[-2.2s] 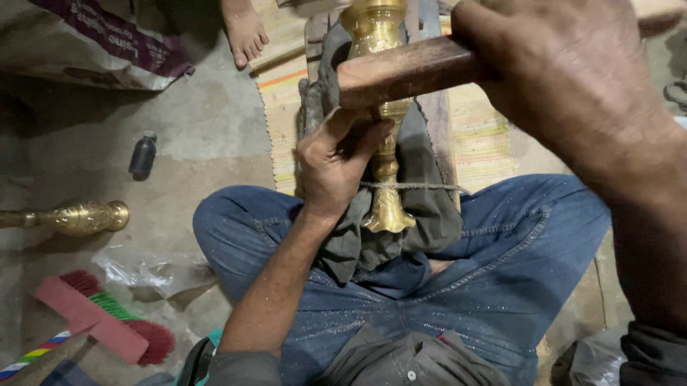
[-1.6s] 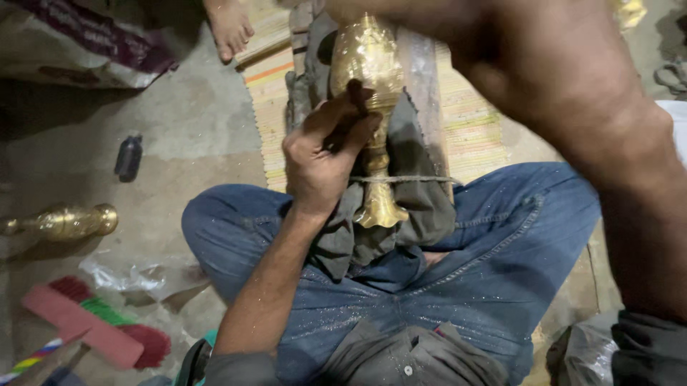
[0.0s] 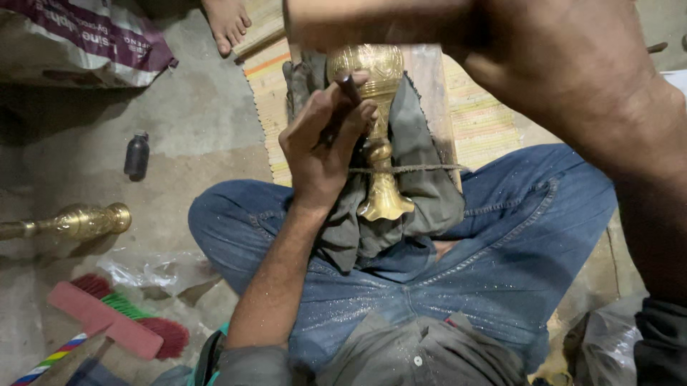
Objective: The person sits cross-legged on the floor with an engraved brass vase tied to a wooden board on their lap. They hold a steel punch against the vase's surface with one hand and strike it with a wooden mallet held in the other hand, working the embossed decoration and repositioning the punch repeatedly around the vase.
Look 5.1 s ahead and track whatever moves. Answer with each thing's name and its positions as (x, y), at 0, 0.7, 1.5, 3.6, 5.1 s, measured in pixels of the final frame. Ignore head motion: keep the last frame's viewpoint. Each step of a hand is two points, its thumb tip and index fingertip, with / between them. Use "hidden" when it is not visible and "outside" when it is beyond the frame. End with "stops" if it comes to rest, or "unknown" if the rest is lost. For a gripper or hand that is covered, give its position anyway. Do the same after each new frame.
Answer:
wooden mallet: hidden (431, 9) (426, 31) (414, 7) (497, 39)
steel punch: (350, 92) (356, 92) (358, 96) (353, 104) (394, 82)
left hand: (370, 111)/(359, 82) (373, 115)/(358, 85) (373, 114)/(357, 85) (368, 125)/(360, 94) (395, 113)/(389, 72)

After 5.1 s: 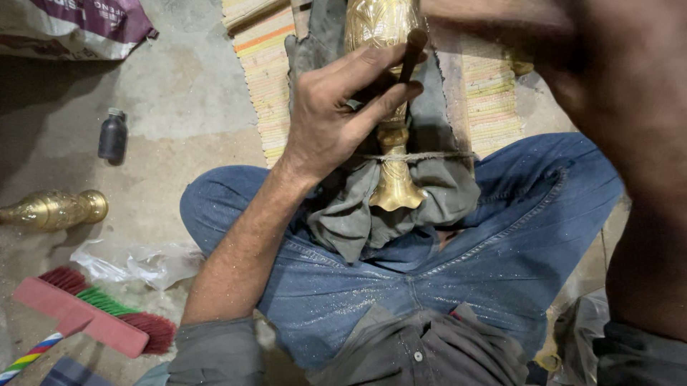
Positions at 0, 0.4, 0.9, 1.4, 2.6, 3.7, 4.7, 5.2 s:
wooden mallet: (521, 19) (594, 23) (567, 21) (528, 32) (528, 10) (507, 17) (504, 12) outside
steel punch: (409, 62) (408, 62) (407, 61) (404, 69) (396, 66) (391, 71) (388, 66) (384, 63)
left hand: (407, 96)/(406, 51) (406, 95)/(406, 50) (404, 95)/(405, 52) (402, 93)/(402, 49) (399, 93)/(404, 54) (398, 93)/(396, 52) (397, 93)/(393, 53) (395, 92)/(388, 54)
right hand: (528, 53)/(532, 20) (548, 42)/(551, 42) (545, 36)/(552, 28) (537, 46)/(553, 26) (530, 43)/(547, 3) (522, 34)/outside (527, 25)/(529, 4) (517, 24)/outside

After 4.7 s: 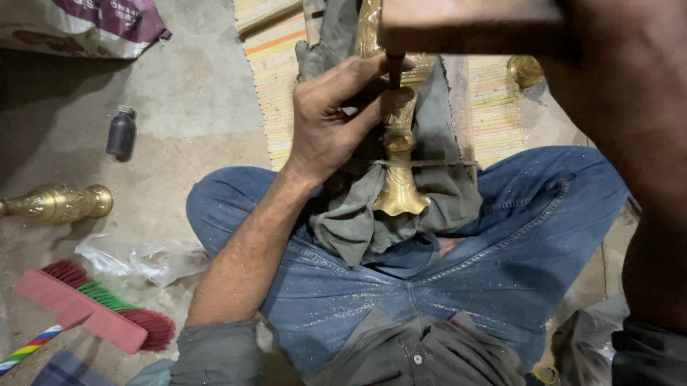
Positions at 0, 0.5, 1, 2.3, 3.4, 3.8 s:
wooden mallet: (510, 27) (517, 14) hidden (463, 11) (507, 26) (503, 26)
steel punch: (395, 74) (391, 71) (259, 36) (368, 72) (380, 73) (380, 70)
left hand: (403, 101)/(401, 62) (401, 100)/(396, 63) (272, 40)/(262, 20) (397, 90)/(383, 63) (396, 85)/(381, 58) (394, 83)/(380, 55)
right hand: (532, 39)/(534, 20) (522, 39)/(528, 3) unknown

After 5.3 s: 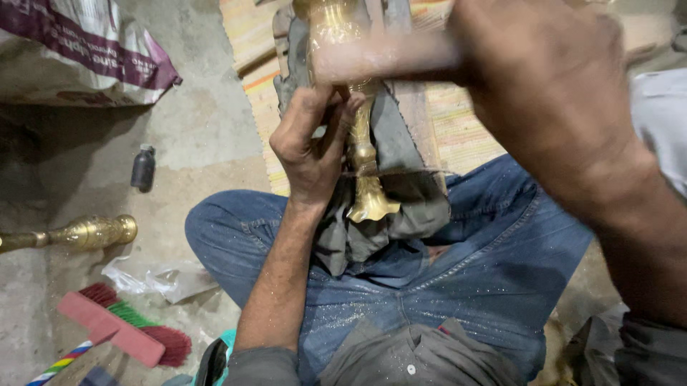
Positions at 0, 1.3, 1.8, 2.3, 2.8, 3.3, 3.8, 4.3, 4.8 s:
wooden mallet: (429, 56) (437, 65) (480, 36) (453, 44) (474, 25) (506, 30) (460, 31) (451, 47) (457, 45)
steel punch: (341, 92) hidden (339, 59) (365, 89) (365, 80) (362, 78) (363, 76) (364, 89) (365, 85)
left hand: (355, 103)/(339, 84) (358, 110)/(343, 95) (356, 96)/(341, 67) (373, 103)/(356, 80) (377, 104)/(362, 77) (373, 101)/(356, 67) (372, 104)/(358, 72) stops
right hand: (484, 37)/(483, 31) (510, 42)/(508, 39) (511, 49)/(518, 28) (493, 41)/(496, 29) (482, 49)/(497, 47) (489, 45)/(479, 30) (484, 49)/(479, 35) (495, 54)/(491, 39) (482, 54)/(483, 35)

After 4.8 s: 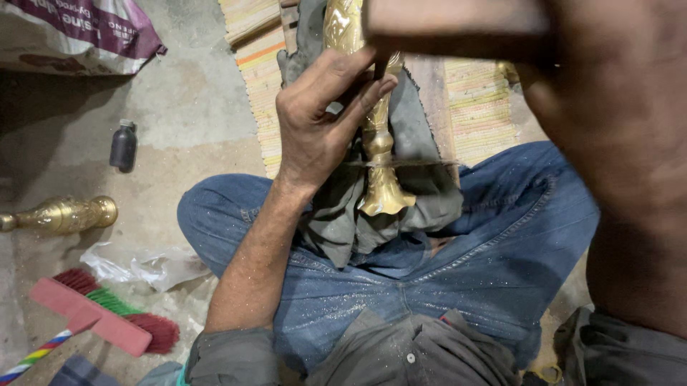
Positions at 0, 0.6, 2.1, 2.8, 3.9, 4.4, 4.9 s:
wooden mallet: (488, 29) (577, 26) (547, 24) (567, 25) (490, 37) (546, 42) (484, 49)
steel punch: (380, 68) (383, 66) (394, 59) (389, 54) (386, 67) (390, 62) (384, 74)
left hand: (388, 88)/(376, 53) (392, 86)/(381, 51) (397, 91)/(388, 53) (392, 84)/(385, 41) (393, 86)/(386, 46) (389, 86)/(386, 48) (388, 86)/(387, 51)
right hand: (514, 40)/(519, 19) (517, 42)/(523, 20) (542, 49)/(554, 28) (543, 40)/(552, 18) (540, 55)/(536, 22) (538, 66)/(538, 48) (540, 69)/(531, 31)

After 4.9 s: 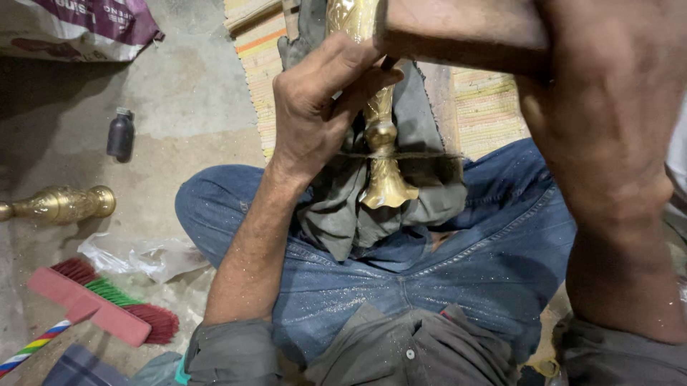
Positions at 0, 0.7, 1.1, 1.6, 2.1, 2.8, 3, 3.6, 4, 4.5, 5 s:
wooden mallet: (494, 38) (578, 35) (540, 24) (501, 16) outside (512, 12) (537, 18) (534, 15) (536, 17) (479, 30) (518, 23)
steel punch: (389, 63) (400, 47) (383, 53) (371, 43) (425, 37) (416, 43) (422, 45) (423, 33) stops
left hand: (392, 76)/(393, 38) (398, 76)/(393, 32) (387, 81)/(385, 39) (384, 74)/(377, 35) (420, 62)/(425, 23) (411, 70)/(414, 37) (415, 70)/(414, 42) (413, 64)/(412, 32) (412, 63)/(413, 30) (411, 67)/(410, 36) (412, 69)/(410, 36)
right hand: (551, 60)/(544, 19) (556, 60)/(566, 20) (553, 62)/(572, 39) (570, 44)/(567, 29) (458, 1)/outside (507, 25)/outside (498, 28)/(523, 6) (490, 39)/(503, 12) (498, 44)/(502, 21) (484, 42)/(506, 20) (481, 44)/(500, 28)

